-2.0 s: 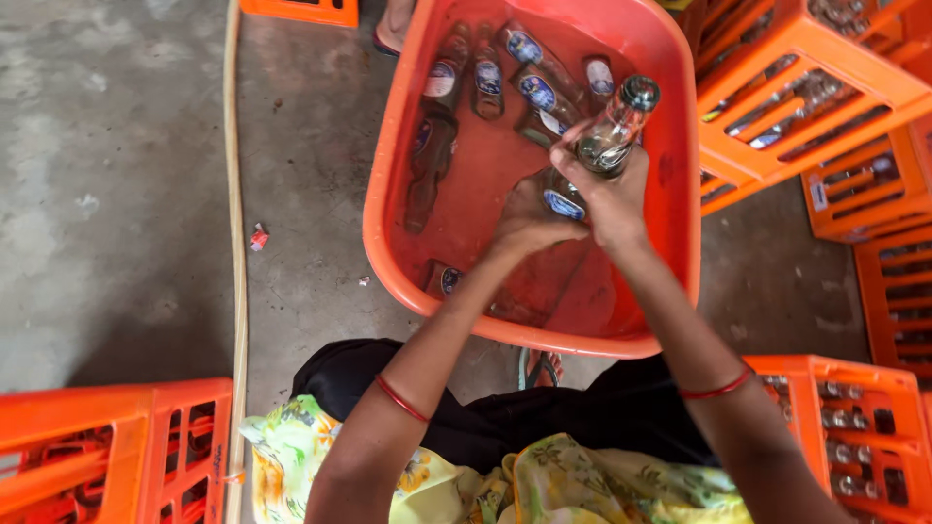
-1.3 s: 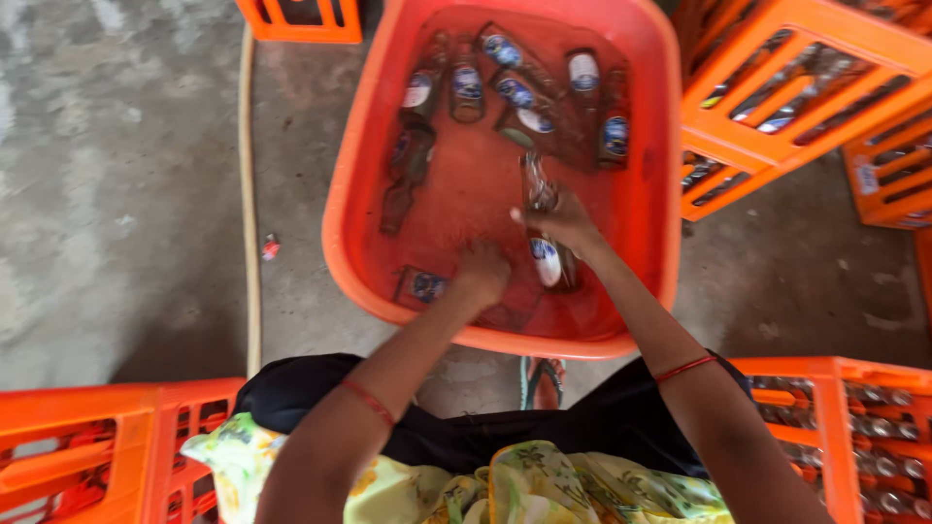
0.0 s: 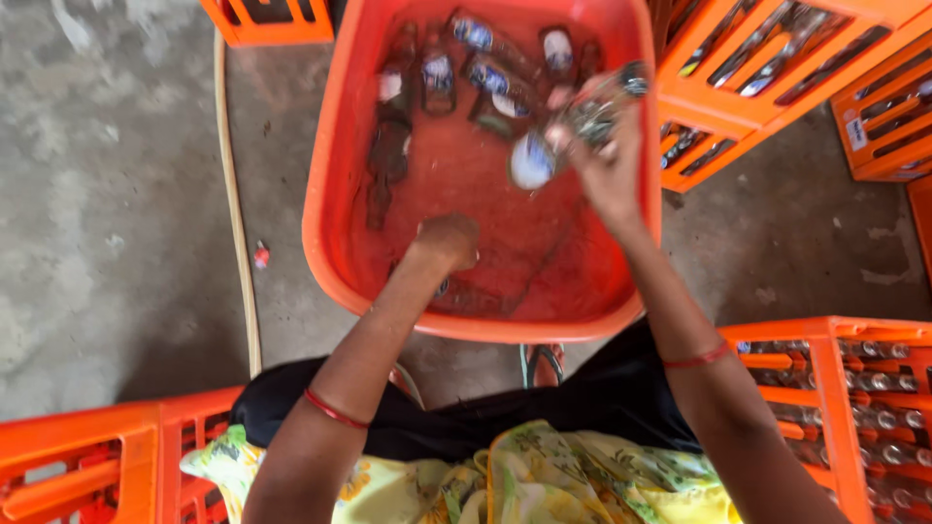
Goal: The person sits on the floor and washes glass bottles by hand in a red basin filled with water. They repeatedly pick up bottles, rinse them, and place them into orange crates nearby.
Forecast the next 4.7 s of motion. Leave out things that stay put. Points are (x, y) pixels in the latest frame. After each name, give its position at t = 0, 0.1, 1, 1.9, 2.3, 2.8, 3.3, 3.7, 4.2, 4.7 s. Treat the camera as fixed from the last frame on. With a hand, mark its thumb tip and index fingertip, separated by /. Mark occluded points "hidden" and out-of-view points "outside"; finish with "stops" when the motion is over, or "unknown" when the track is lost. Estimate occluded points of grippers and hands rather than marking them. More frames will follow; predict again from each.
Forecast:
clear glass soda bottle with blue label: (577, 131) (581, 145) (625, 96) (506, 115) (489, 109) (488, 110) (488, 110) (482, 105) (482, 111) (477, 111)
left hand: (471, 254)/(466, 242) (475, 256)/(470, 239) (467, 249)/(457, 217) (486, 163)/(444, 104) (467, 157)/(425, 87) (463, 156)/(423, 82) (464, 154)/(427, 80) (463, 145)/(425, 70) stops
right hand: (562, 132)/(602, 80) (554, 137)/(593, 84) (599, 89)/(651, 53) (614, 71)/(559, 65) (588, 73)/(533, 64) (579, 84)/(531, 73) (581, 80)/(522, 79) (579, 77)/(524, 76) (574, 82)/(523, 81) (571, 79)/(511, 85)

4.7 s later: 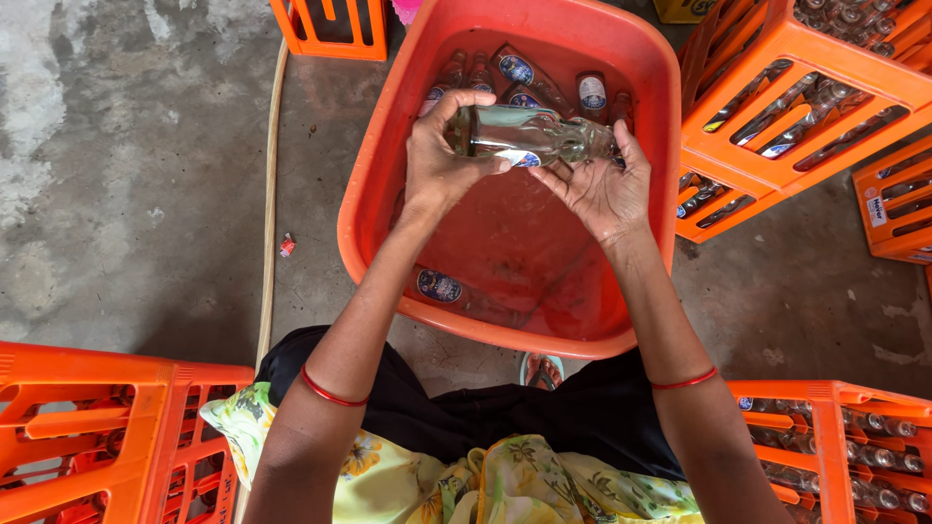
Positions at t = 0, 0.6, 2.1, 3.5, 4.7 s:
clear glass soda bottle with blue label: (533, 137) (528, 139) (560, 165) (578, 174) (562, 169)
left hand: (511, 165)/(493, 99) (508, 170)/(491, 102) (534, 202)/(560, 143) (549, 212)/(597, 166) (523, 205)/(555, 150)
right hand: (623, 121)/(567, 119) (615, 126)/(560, 126) (627, 144)/(593, 140) (636, 150)/(614, 143) (628, 148)/(608, 149)

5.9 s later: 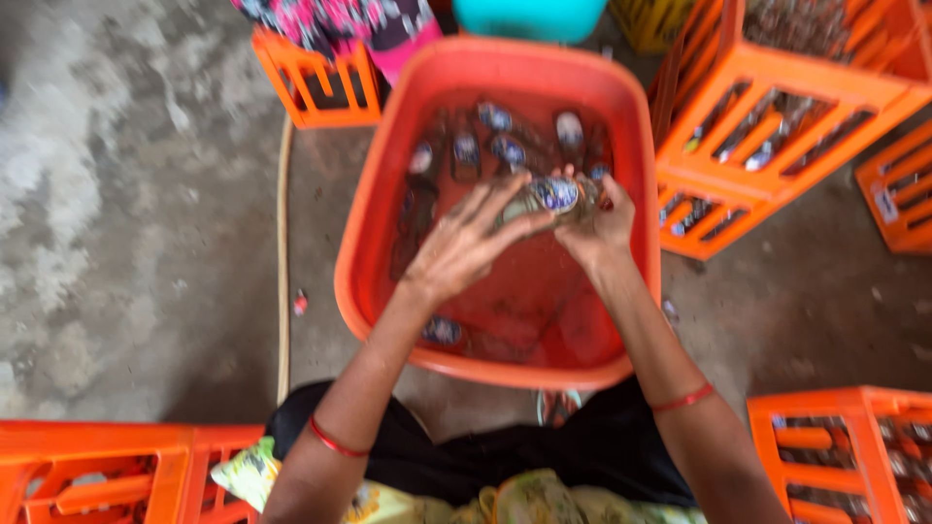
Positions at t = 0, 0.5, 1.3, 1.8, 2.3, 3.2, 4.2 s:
clear glass soda bottle with blue label: (545, 201) (525, 192) (508, 222) (516, 260) (530, 269) (526, 270) (578, 199)
left hand: (482, 241)/(550, 210) (471, 254)/(530, 215) (471, 258)/(465, 210) (515, 300)/(511, 290) (496, 327)/(505, 315) (514, 362)/(520, 351) (510, 349)/(513, 341)
right hand: (610, 171)/(580, 168) (599, 152)/(560, 146) (528, 206)/(524, 206) (493, 261)/(524, 235) (521, 275)/(525, 254) (519, 285)/(525, 254) (547, 217)/(582, 171)

